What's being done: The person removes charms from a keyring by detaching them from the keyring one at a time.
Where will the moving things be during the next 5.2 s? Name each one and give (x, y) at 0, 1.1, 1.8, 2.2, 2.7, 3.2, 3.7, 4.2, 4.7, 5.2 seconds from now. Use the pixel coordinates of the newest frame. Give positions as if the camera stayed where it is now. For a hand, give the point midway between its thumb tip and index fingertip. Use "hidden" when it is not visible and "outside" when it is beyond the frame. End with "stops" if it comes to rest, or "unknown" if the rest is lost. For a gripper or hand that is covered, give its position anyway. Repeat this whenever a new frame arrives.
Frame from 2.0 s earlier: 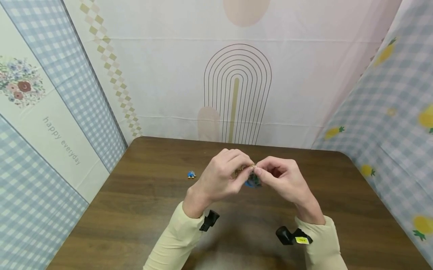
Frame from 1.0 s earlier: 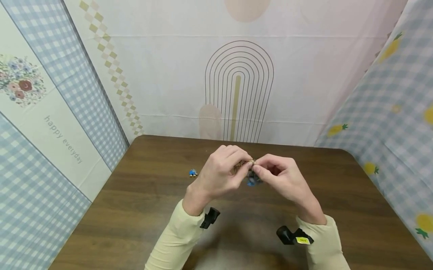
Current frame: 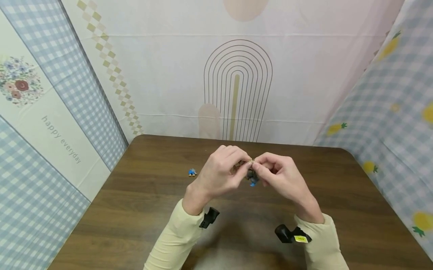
pink and gold figure charm: hidden (224, 162) (216, 154) (218, 158) (212, 164) (214, 172) (212, 174) stops
left hand: (251, 164) (238, 152) (219, 144) (216, 149) (215, 156) (215, 164) (213, 166) (211, 162) (210, 152) (220, 149)

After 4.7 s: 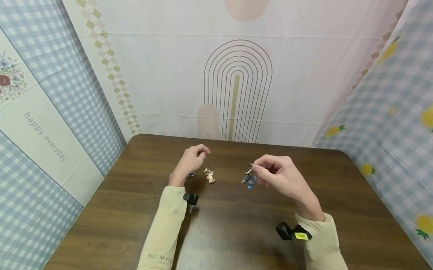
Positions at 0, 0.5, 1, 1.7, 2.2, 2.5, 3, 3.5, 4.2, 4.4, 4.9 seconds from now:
keyring with green and blue charms: (250, 176) (249, 176) (250, 175) (253, 173) (257, 170) (260, 169) (261, 165) (260, 162) (261, 167) (261, 169) (263, 174)
left hand: (209, 153) (219, 150) (228, 152) (241, 162) (254, 172) (256, 176) (262, 172) (260, 167) (259, 169) (259, 171) (258, 175)
right hand: (255, 172) (254, 171) (255, 170) (258, 166) (262, 163) (264, 161) (265, 161) (266, 161) (269, 164) (270, 166) (266, 174)

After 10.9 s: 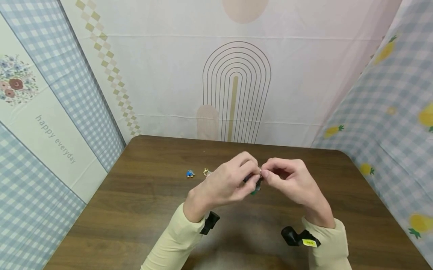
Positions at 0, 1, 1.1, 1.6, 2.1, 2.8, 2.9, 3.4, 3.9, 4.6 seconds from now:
keyring with green and blue charms: (258, 182) (259, 175) (259, 174) stops
left hand: (258, 177) (262, 170) (262, 170) (263, 164) stops

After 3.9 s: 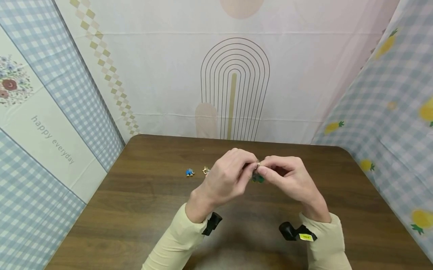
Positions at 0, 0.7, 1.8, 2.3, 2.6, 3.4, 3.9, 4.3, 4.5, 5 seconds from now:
right hand: (260, 173) (261, 173) (263, 175) (262, 174) (262, 174) (262, 173) (261, 173) (262, 173) (263, 173) (267, 167)

